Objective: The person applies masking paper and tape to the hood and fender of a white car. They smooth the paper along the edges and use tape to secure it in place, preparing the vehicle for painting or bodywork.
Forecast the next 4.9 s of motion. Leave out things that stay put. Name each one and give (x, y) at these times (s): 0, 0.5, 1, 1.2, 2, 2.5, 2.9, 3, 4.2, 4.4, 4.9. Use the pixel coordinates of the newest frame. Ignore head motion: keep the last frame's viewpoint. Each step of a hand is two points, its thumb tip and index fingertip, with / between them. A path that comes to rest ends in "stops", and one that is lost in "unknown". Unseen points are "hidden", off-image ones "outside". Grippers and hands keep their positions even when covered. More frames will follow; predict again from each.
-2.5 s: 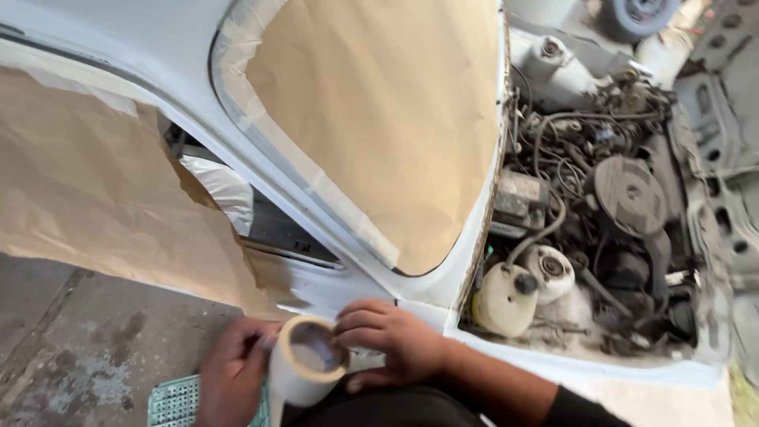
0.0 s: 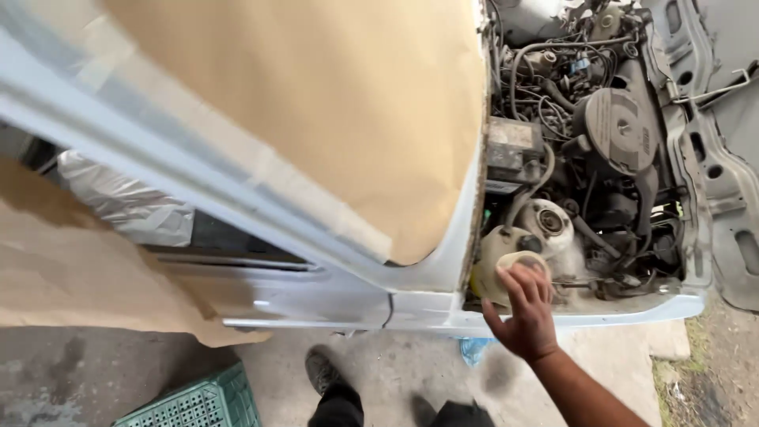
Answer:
roll of masking tape: (523, 278) (513, 291) stops
short strip of masking tape: hidden hidden hidden (428, 328) (425, 320) (415, 304) (414, 295) (413, 294) (414, 298) (416, 300) (420, 301)
right hand: (487, 297)/(499, 264) (388, 350)/(384, 342) (424, 327)/(418, 322) (432, 322)/(439, 318) (440, 312)/(433, 307) (425, 302)/(421, 297) (420, 296)/(418, 290) (420, 296)/(417, 288) (418, 297)/(418, 292) (419, 297)/(420, 292) (426, 286)/(430, 286)

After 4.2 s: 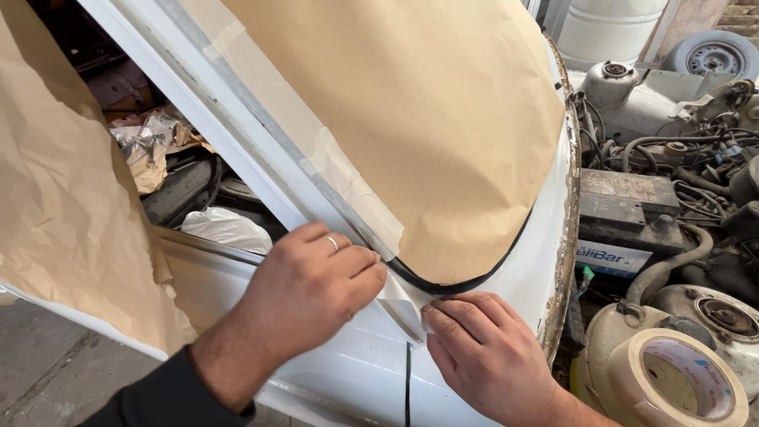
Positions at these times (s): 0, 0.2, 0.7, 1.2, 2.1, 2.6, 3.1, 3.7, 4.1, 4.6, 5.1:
short strip of masking tape: (403, 302) (407, 304) (413, 303) (417, 297) (427, 291) (418, 273) (434, 278) (421, 265) (413, 257) stops
left hand: (368, 286)/(369, 278) (376, 279)/(379, 270) (373, 255)/(377, 247) (382, 274)/(400, 243) (390, 272)/(392, 272) (409, 263)/(417, 234) (435, 347)/(434, 259) (325, 263)/(313, 231) (372, 235)/(360, 239) (364, 251)/(354, 259) (388, 250)/(372, 258)
right hand: (432, 335)/(426, 313) (433, 333)/(429, 313) (448, 311)/(453, 302) (448, 312)/(455, 294) (450, 302)/(445, 274) (442, 281)/(455, 264) (457, 306)/(448, 291) (375, 332)/(393, 232) (444, 254)/(434, 216) (489, 291)/(483, 281) (440, 275)/(436, 267)

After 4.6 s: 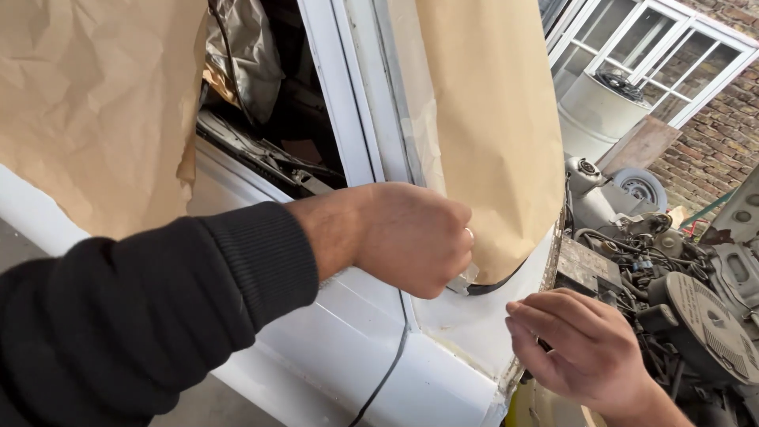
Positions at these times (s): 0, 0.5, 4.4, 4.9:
left hand: (411, 244)/(400, 247) (428, 252)/(412, 254) unknown
right hand: (510, 319)/(514, 308) (462, 292)/(466, 283) (458, 263)/(463, 262) (452, 264)/(468, 279)

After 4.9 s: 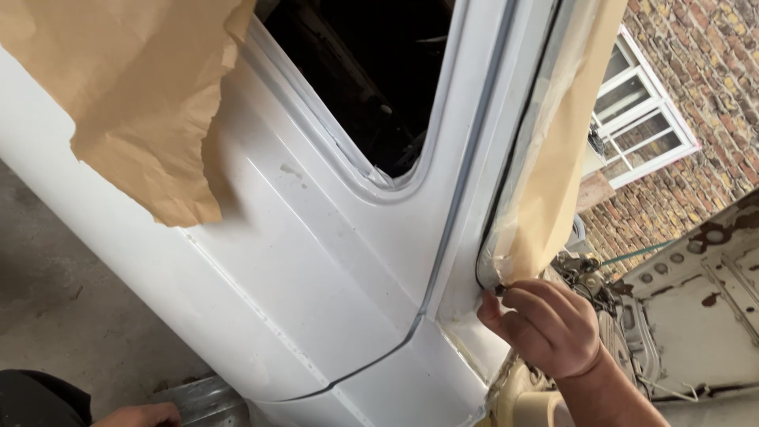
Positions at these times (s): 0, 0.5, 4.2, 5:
roll of masking tape: (540, 410) (540, 410) outside outside
right hand: (488, 288)/(504, 310) (487, 288)/(504, 312) outside outside

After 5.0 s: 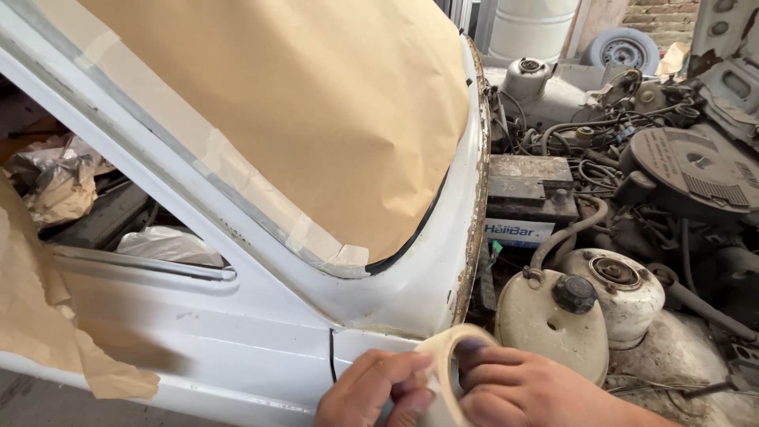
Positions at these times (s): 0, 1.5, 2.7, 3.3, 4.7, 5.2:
roll of masking tape: (457, 374) (501, 340) (595, 346) stops
short strip of masking tape: hidden (468, 402) (412, 278) (398, 272) (392, 262) (394, 243)
left hand: (425, 389)/(421, 358) (356, 403)/(347, 410) (393, 289)/(378, 271) (369, 298)/(363, 251) (366, 305)/(380, 264) (399, 325)/(401, 266)
right hand: (484, 425)/(484, 409) (502, 398)/(486, 368) (442, 287)/(432, 264) (423, 273)/(426, 262) (409, 254)/(419, 231) (414, 249)/(432, 217)

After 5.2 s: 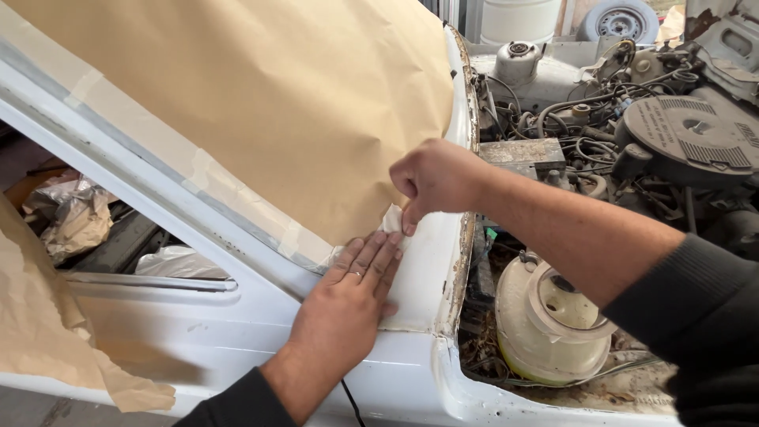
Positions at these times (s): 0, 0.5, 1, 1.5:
short strip of masking tape: (387, 228) (381, 229) (376, 239) (381, 246)
left hand: (397, 305)/(394, 249) (360, 300)/(361, 247) (340, 291)/(346, 252) (341, 290)/(351, 266)
right hand: (407, 232)/(421, 199) (412, 281)/(388, 236) (397, 304)/(389, 229) (502, 334)/(481, 299)

